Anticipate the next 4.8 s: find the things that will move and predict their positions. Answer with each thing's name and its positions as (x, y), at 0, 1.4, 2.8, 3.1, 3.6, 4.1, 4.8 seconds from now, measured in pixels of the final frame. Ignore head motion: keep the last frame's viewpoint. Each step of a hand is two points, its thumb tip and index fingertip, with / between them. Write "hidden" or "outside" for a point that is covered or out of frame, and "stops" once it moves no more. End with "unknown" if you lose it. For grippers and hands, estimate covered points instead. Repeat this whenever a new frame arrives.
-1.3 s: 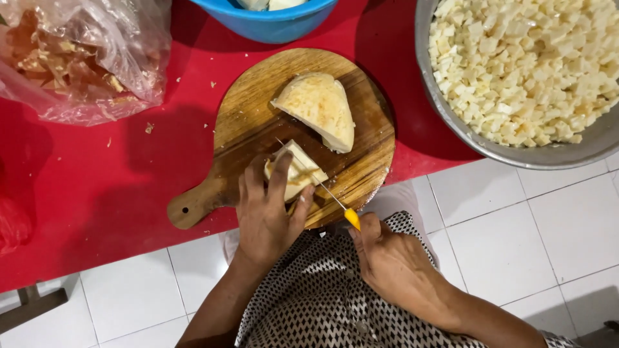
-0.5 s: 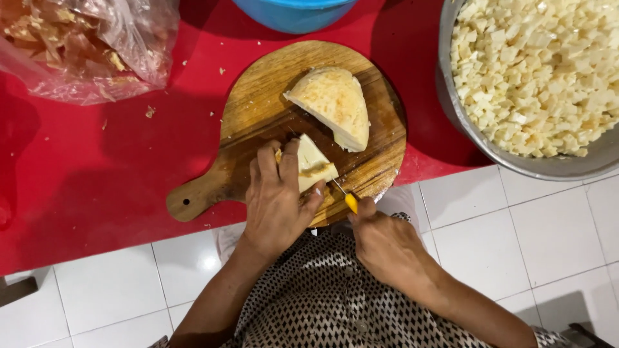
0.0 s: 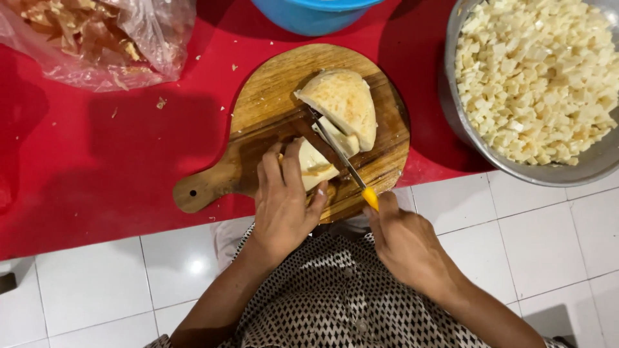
yellow-handled knife: (365, 190) (357, 209) (348, 212) (340, 206) (352, 209) (343, 212) (333, 209)
peeled white root vegetable chunk: (311, 164) (304, 170) (300, 174) (297, 171) (292, 174) stops
left hand: (322, 184)/(299, 141) (318, 187)/(296, 152) (309, 186)/(289, 158) (308, 183)/(285, 156) (297, 183)/(280, 155) stops
right hand: (368, 214)/(372, 209) (360, 236)/(370, 230) (351, 237)/(359, 228) (343, 225)/(350, 226) (356, 235)/(362, 232) (345, 238)/(353, 230) (336, 231)/(344, 229)

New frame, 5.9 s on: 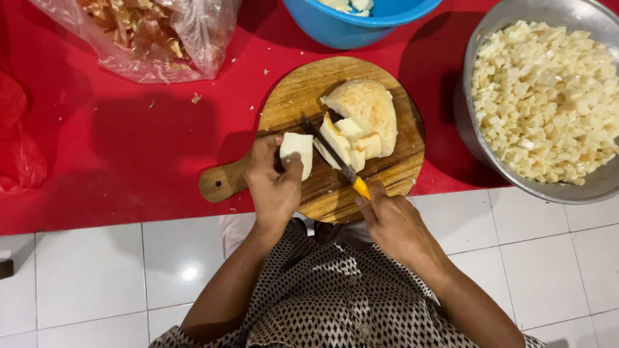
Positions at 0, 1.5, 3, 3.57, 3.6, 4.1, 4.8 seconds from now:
yellow-handled knife: (356, 181) (343, 201) (345, 208) (345, 206) (345, 207) (343, 206) (338, 204)
peeled white root vegetable chunk: (296, 155) (304, 165) stops
left hand: (291, 156)/(282, 136) (309, 179)/(302, 152) (303, 180)/(297, 163) (300, 183)/(295, 167) stops
right hand: (355, 204)/(363, 203) (345, 220)/(353, 226) (346, 229)/(356, 225) (346, 228)/(353, 221) (345, 229)/(353, 219) (343, 227)/(354, 228) (341, 226)/(344, 228)

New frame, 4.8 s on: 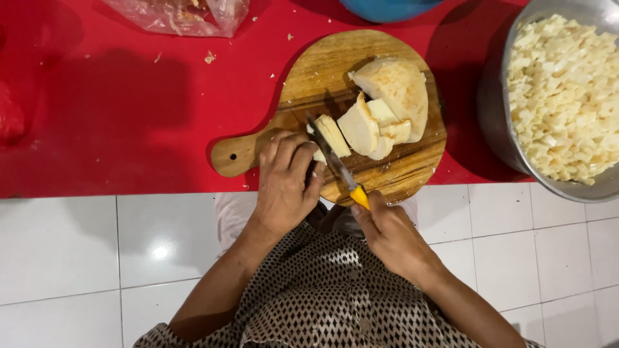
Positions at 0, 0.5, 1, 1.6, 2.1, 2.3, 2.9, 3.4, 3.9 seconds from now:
yellow-handled knife: (355, 189) (368, 193) (354, 200) (371, 191) (386, 189) (385, 190) (384, 182) (385, 169) (380, 189)
peeled white root vegetable chunk: (326, 140) (331, 140) (329, 139) (325, 143) (332, 134) (339, 135) (324, 144) (337, 143) (336, 144)
left hand: (319, 162)/(317, 149) (333, 145)/(325, 121) (310, 137)/(305, 105) (318, 146)/(324, 148) (348, 145)/(319, 128) (349, 158)/(317, 112) (324, 164)/(311, 121) (332, 163)/(336, 123) (336, 159)/(336, 132)
right hand: (358, 212)/(358, 215) (368, 214)/(370, 217) (356, 221)/(362, 228) (376, 209)/(371, 221) (386, 210)/(388, 216) (388, 209)/(390, 213) (385, 203)/(392, 207) (389, 190)/(396, 191) (385, 213)/(392, 209)

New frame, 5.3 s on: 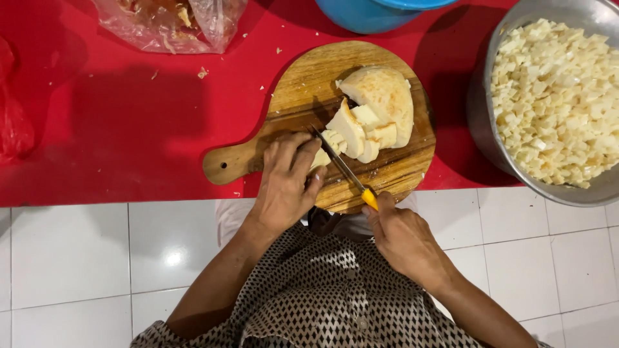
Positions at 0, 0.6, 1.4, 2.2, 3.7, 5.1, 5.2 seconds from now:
yellow-handled knife: (366, 192) (361, 197) (361, 196) (356, 202) (354, 206) (352, 182) (357, 173)
peeled white root vegetable chunk: (324, 150) (322, 151) (320, 150) (317, 150) (321, 145) (327, 141) (337, 139)
rounded white root vegetable slice: (345, 129) (345, 129) (345, 129) (345, 129) (345, 129) (342, 115) (333, 119)
left hand: (323, 165)/(319, 142) (318, 167)/(316, 148) (314, 172)/(307, 148) (312, 172)/(302, 151) (309, 165)/(306, 162) (324, 116)/(329, 109) (317, 113)/(324, 108)
right hand: (366, 215)/(375, 213) (362, 217)/(371, 219) (365, 217)/(369, 216) (359, 222)/(365, 217) (356, 225)/(366, 214) (355, 199)/(364, 205) (359, 192)/(367, 199)

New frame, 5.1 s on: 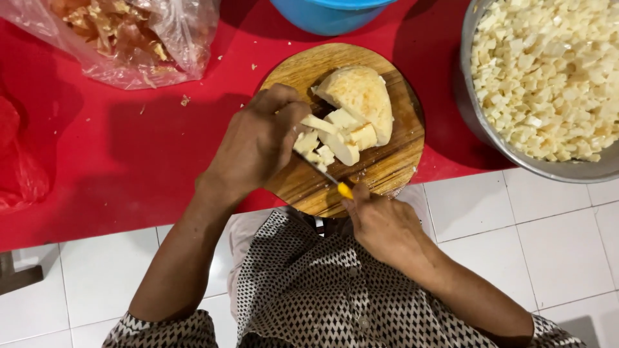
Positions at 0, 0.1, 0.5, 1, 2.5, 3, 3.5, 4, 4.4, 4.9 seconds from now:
yellow-handled knife: (340, 186) (344, 177) (353, 178) (363, 179) (381, 189) (374, 190) (348, 183) stops
peeled white root vegetable chunk: (311, 149) (321, 145) (311, 131) (312, 128) (309, 137) (309, 137) (308, 133) stops
rounded white root vegetable slice: (317, 124) (307, 129) (289, 163) hidden (290, 162) (267, 168) (273, 170) (282, 150) (276, 155) (282, 162)
left hand: (299, 127)/(302, 120) (291, 126)/(296, 120) (274, 178)/(286, 165) (312, 156)/(328, 131) (303, 162)/(263, 136) (267, 163)/(266, 150) (270, 160)/(268, 147) (302, 175)/(301, 159) (298, 184)/(305, 173) (259, 171)/(234, 139)
right hand: (344, 203)/(356, 207) (347, 196)/(358, 201) (356, 201)/(373, 195) (372, 204)/(389, 195) (390, 213)/(394, 197) (387, 216)/(380, 211) (355, 204)/(361, 199) (358, 203)/(365, 201) stops

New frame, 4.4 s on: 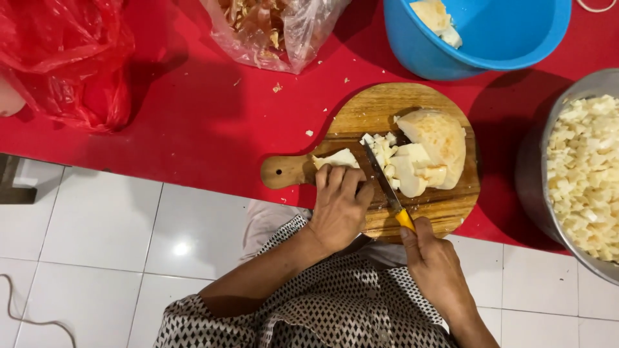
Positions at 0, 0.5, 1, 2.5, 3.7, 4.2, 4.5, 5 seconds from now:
yellow-handled knife: (399, 213) (401, 213) (401, 213) (399, 214) (410, 211) (388, 217) (386, 216) (390, 209)
rounded white root vegetable slice: (339, 162) (341, 171) (341, 171) (341, 171) (344, 156) (345, 171) (349, 174) (351, 170)
left hand: (355, 196)/(367, 187) (317, 172)/(305, 136) (303, 145)/(304, 133) (362, 115)/(355, 129) (368, 176)/(370, 152) (353, 190)/(349, 157) (354, 188)/(352, 158) (354, 189)/(355, 156)
right hand: (404, 232)/(408, 233) (405, 232)/(409, 234) (407, 231)/(409, 236) (404, 232)/(408, 235) (413, 236)/(412, 230) (391, 243)/(395, 231) (388, 243)/(390, 236) (388, 230)/(391, 237)

